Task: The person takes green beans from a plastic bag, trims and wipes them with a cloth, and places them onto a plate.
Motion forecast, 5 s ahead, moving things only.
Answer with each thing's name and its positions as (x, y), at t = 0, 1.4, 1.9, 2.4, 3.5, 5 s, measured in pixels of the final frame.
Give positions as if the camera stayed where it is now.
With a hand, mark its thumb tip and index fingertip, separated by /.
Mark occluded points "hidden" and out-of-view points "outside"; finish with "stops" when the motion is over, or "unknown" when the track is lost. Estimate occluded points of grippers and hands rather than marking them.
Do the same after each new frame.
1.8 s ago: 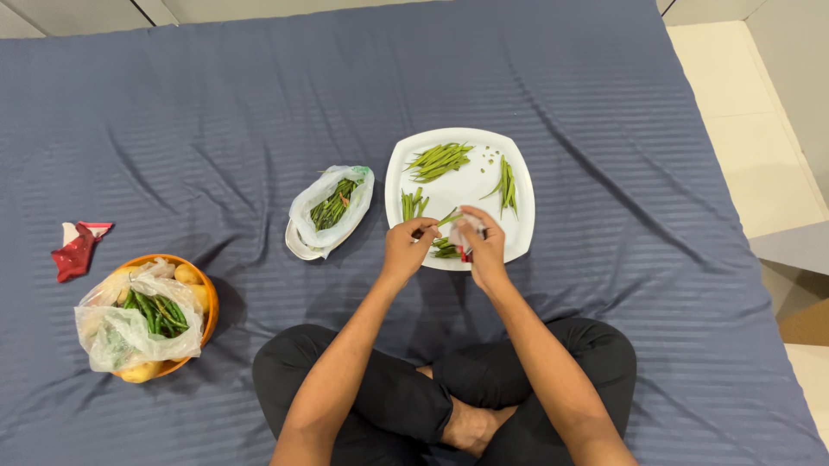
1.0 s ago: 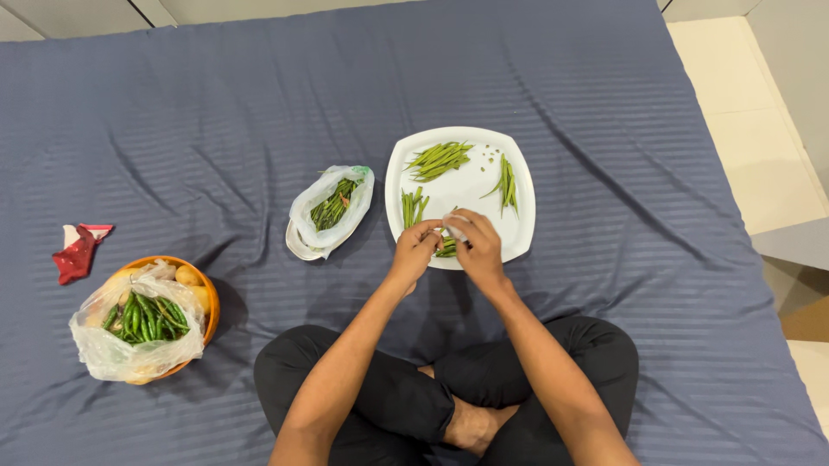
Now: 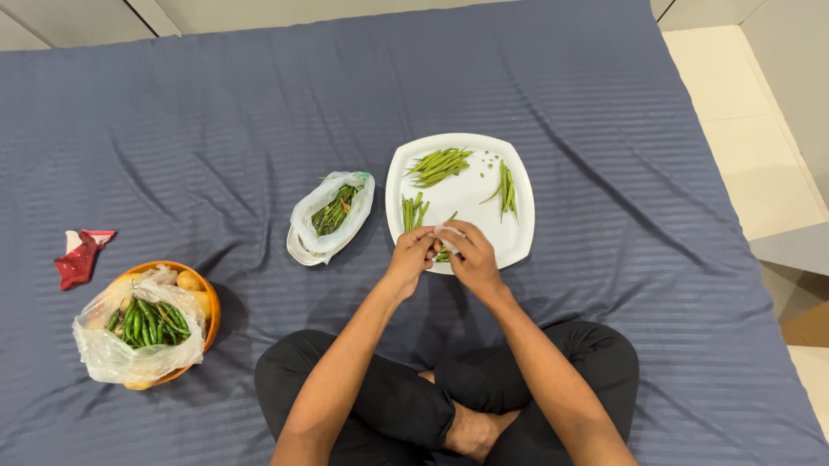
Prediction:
red and white cloth: (449, 239) (458, 239) (454, 240) (457, 242) (578, 197) (395, 210)
green bean: (443, 225) (443, 227) (447, 225) (447, 226) (499, 197) hidden
left hand: (433, 235)/(446, 232) (436, 228)/(441, 227) (434, 227)/(439, 237) (435, 231)/(439, 241) (497, 189)/(494, 190) (315, 207)/(287, 192)
right hand: (452, 247)/(439, 230) (450, 239)/(448, 227) (455, 244)/(447, 226) (455, 245)/(448, 227) (582, 187)/(589, 176) (374, 205)/(386, 186)

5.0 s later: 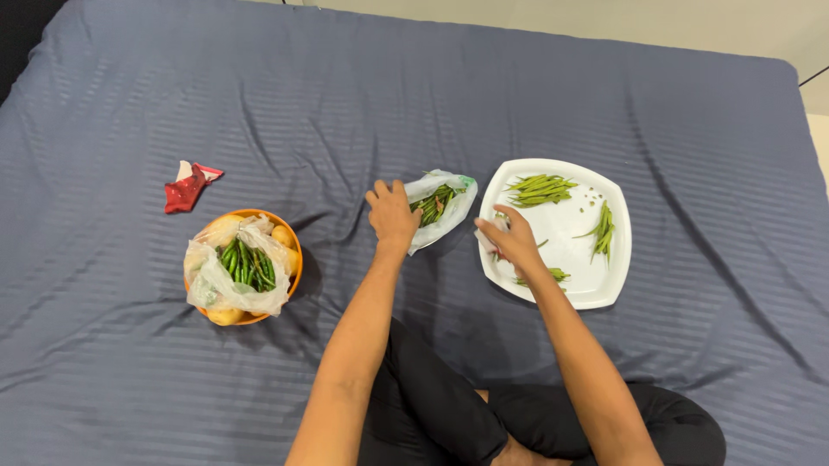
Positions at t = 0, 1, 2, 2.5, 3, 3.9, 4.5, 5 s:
red and white cloth: (495, 233) (464, 212) (569, 275) (557, 271) (541, 279) (557, 271) (537, 270) (544, 279)
green bean: hidden hidden (502, 242) (537, 259) (537, 260) (535, 266) (527, 255) (534, 263)
left hand: (419, 211)/(400, 191) (421, 199)/(425, 195) (491, 247)/(494, 238) (526, 268)/(531, 265) (525, 267)/(533, 264) (521, 268)/(531, 270) (515, 264)/(526, 265) (522, 268)/(532, 269)
right hand: (479, 223)/(490, 209) (451, 210)/(448, 196) (563, 274)/(567, 258) (558, 278)/(554, 254) (547, 289)/(539, 264) (558, 278)/(557, 254) (542, 286)/(540, 259) (543, 281)/(543, 261)

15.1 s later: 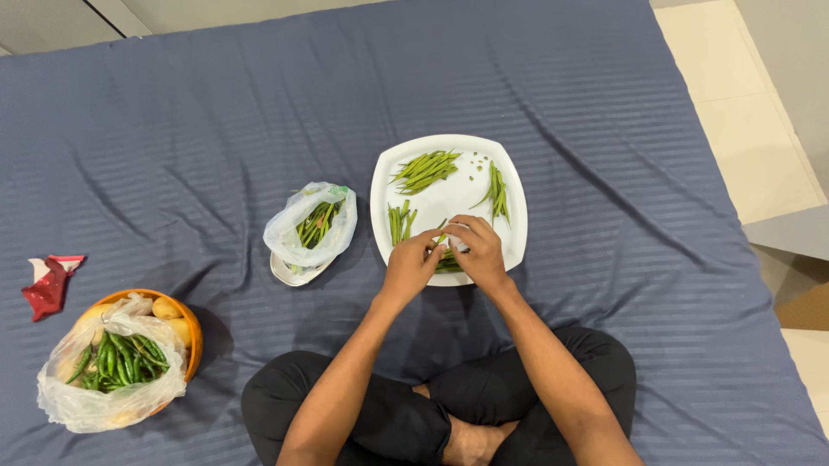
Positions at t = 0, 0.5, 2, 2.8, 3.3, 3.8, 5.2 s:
left hand: (438, 245)/(440, 233) (427, 236)/(436, 238) (426, 234)/(436, 232) (427, 233)/(438, 230) (428, 234)/(441, 236) (429, 236)/(441, 237) (300, 234)/(300, 230)
right hand: (451, 241)/(447, 228) (449, 234)/(445, 219) (450, 242)/(441, 225) (450, 237)/(445, 222) (449, 245)/(438, 229) (450, 245)/(438, 229) (467, 221)/(465, 206)

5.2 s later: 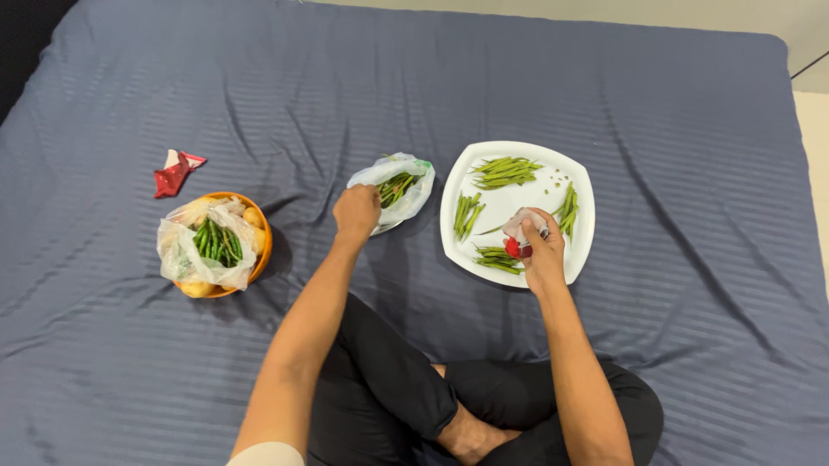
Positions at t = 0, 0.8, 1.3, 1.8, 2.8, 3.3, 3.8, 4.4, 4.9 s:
red and white cloth: (521, 233) (516, 240) (492, 234) (496, 233) (503, 236) (511, 245) (495, 236) (510, 231) (515, 239)
green bean: hidden (400, 176) (490, 216) (499, 217) (494, 225) (502, 228) (505, 223) (495, 225) (499, 227)
left hand: (374, 196)/(376, 193) (393, 191)/(390, 190) (472, 222)/(478, 222) (483, 228)/(493, 226) (488, 228)/(492, 228) (490, 233)/(492, 226) (487, 229)/(497, 226) stops
right hand: (525, 223)/(527, 210) (525, 220)/(516, 214) (496, 236)/(496, 219) (502, 240)/(493, 221) (496, 239)/(496, 221) (509, 230)/(511, 224) (501, 240)/(494, 223) (509, 236)/(501, 218) (504, 233)/(507, 221)

